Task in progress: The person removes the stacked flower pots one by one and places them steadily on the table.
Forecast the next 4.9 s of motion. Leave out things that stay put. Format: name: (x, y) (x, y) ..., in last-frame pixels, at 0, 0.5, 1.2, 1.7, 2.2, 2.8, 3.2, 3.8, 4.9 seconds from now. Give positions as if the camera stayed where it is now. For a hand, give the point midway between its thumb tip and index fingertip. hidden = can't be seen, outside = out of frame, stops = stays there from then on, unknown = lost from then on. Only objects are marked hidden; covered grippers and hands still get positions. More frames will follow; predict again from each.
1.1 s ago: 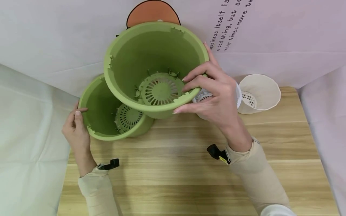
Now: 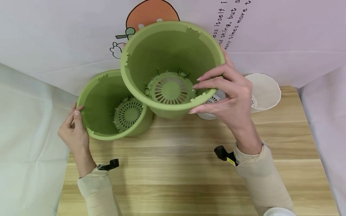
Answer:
medium green plastic flower pot: (172, 69) (174, 74) (172, 79) (168, 79) (166, 80) (168, 86) (171, 88) (173, 91) (175, 97)
right hand: (197, 99) (198, 103) (192, 105) (187, 105) (184, 107) (186, 108) (189, 112) (189, 112) (190, 117)

